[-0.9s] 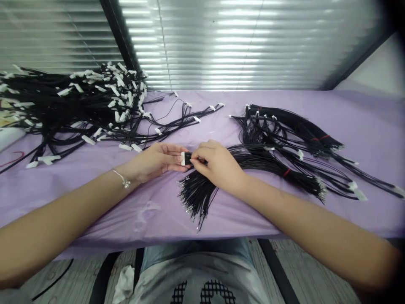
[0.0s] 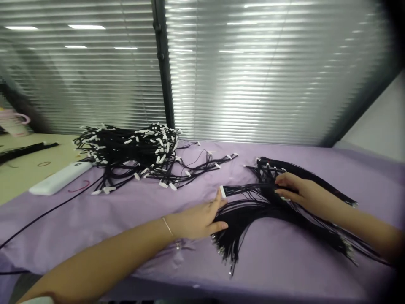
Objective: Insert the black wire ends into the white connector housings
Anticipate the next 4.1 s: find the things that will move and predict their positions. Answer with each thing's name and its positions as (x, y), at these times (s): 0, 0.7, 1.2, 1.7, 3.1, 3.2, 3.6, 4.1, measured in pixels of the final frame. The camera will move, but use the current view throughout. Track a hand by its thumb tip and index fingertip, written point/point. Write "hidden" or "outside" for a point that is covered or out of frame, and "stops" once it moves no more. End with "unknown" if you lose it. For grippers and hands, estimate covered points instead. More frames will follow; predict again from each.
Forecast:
white connector with black wires: (227, 191) (291, 199) hidden hidden hidden hidden hidden hidden
left hand: (230, 228)/(225, 186) (233, 234)/(238, 211) (232, 234)/(236, 211) (235, 232)/(237, 211) (208, 182)/(208, 182) (208, 183)/(208, 184) (207, 183)/(208, 185) (214, 184)/(213, 182)
right hand: (279, 189)/(277, 187) (329, 189)/(321, 188) (253, 191)/(249, 180) (267, 186)/(266, 176) (264, 156)/(250, 154) (260, 166)/(251, 152) (241, 201)/(237, 202) (241, 210)/(241, 213)

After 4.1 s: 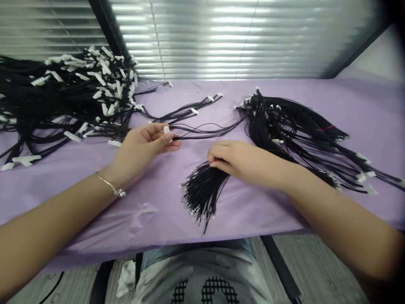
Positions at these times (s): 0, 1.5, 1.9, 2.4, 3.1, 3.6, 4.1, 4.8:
white connector with black wires: (171, 133) (178, 144) (186, 157) (189, 159) (185, 162) (188, 163) stops
few black wires with metal tips: (208, 164) (204, 158) (201, 155) (205, 155) (202, 161) stops
left hand: (175, 136)/(174, 133) (181, 142)/(181, 142) (191, 157)/(194, 158) (194, 162)/(193, 160) (188, 161)/(190, 160) (191, 164)/(191, 160) stops
right hand: (212, 164)/(213, 167) (210, 158)/(211, 163) (206, 155)/(205, 161) (211, 154)/(205, 158) (209, 162)/(212, 166) (210, 164)/(212, 169) (212, 164)/(214, 169) (208, 167)/(210, 171)

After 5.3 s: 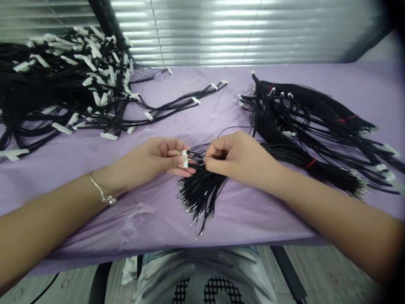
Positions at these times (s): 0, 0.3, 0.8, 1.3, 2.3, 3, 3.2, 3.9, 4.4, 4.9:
white connector with black wires: (187, 159) (187, 159) (188, 161) (188, 160) (188, 156) (189, 159) (188, 158) (180, 133) (180, 139) (186, 154)
few black wires with metal tips: hidden hidden hidden hidden hidden hidden hidden hidden (207, 170) (198, 164)
left hand: (190, 160)/(193, 159) (192, 160)/(195, 159) (193, 163)/(195, 157) (193, 163)/(195, 155) (192, 160)/(193, 157) (193, 160)/(196, 161) (192, 160)/(198, 159) (183, 133)/(182, 131) (184, 139)/(183, 135) (192, 155)/(193, 153)
right hand: (208, 164)/(209, 170) (209, 163)/(209, 168) (205, 163)/(204, 167) (207, 164)/(207, 168) (205, 153)/(203, 160) (205, 157)/(203, 160) (202, 159)/(202, 163) (205, 158)/(196, 144) (210, 167)/(209, 169) (202, 165)/(199, 168)

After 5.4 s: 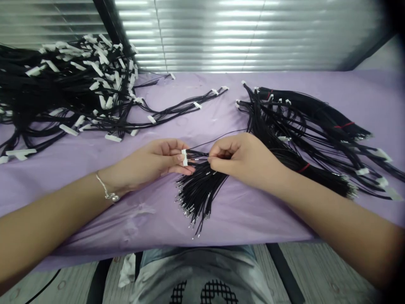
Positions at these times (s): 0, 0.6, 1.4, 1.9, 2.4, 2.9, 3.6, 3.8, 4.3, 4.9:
few black wires with metal tips: (206, 160) (201, 162) (196, 162) (207, 153) (204, 152) (201, 157) (198, 155) (195, 158) hidden hidden
left hand: (190, 157)/(193, 154) (192, 158)/(195, 157) (193, 164)/(195, 159) (188, 154)/(190, 154) (188, 155)/(189, 153) (190, 157)/(193, 156) (193, 163)/(194, 161) (194, 165)/(197, 160) (189, 155)/(192, 150) (189, 156)/(193, 153)
right hand: (213, 162)/(214, 168) (208, 164)/(206, 170) (198, 164)/(203, 171) (216, 158)/(206, 155) (211, 154)/(206, 155) (206, 159)/(202, 161) (202, 158)/(202, 163) (199, 158)/(200, 165) (211, 176)/(205, 178) (208, 169)/(206, 172)

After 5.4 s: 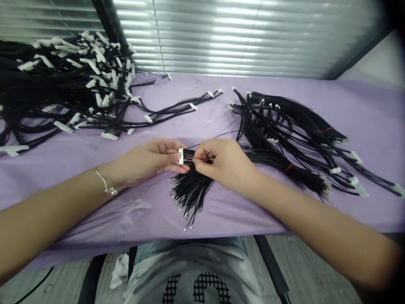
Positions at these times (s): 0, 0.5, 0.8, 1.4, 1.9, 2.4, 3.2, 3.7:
white connector with black wires: (184, 156) (182, 156) (185, 145) (187, 152) (178, 145) (179, 143) (184, 153) (185, 156)
few black wires with metal tips: hidden hidden hidden hidden (195, 163) (195, 165) (201, 150) (202, 153)
left hand: (188, 156)/(191, 156) (186, 156)/(191, 156) (186, 147)/(189, 143) (185, 152)/(189, 150) (182, 151)/(178, 136) (183, 148)/(182, 136) (186, 158)/(189, 145) (189, 161)/(191, 148)
right hand: (199, 162)/(197, 165) (192, 160)/(192, 166) (200, 151)/(197, 125) (209, 142)/(202, 140) (199, 162)/(196, 163) (201, 164)/(200, 167) (208, 154)/(209, 159) (209, 157)/(209, 163)

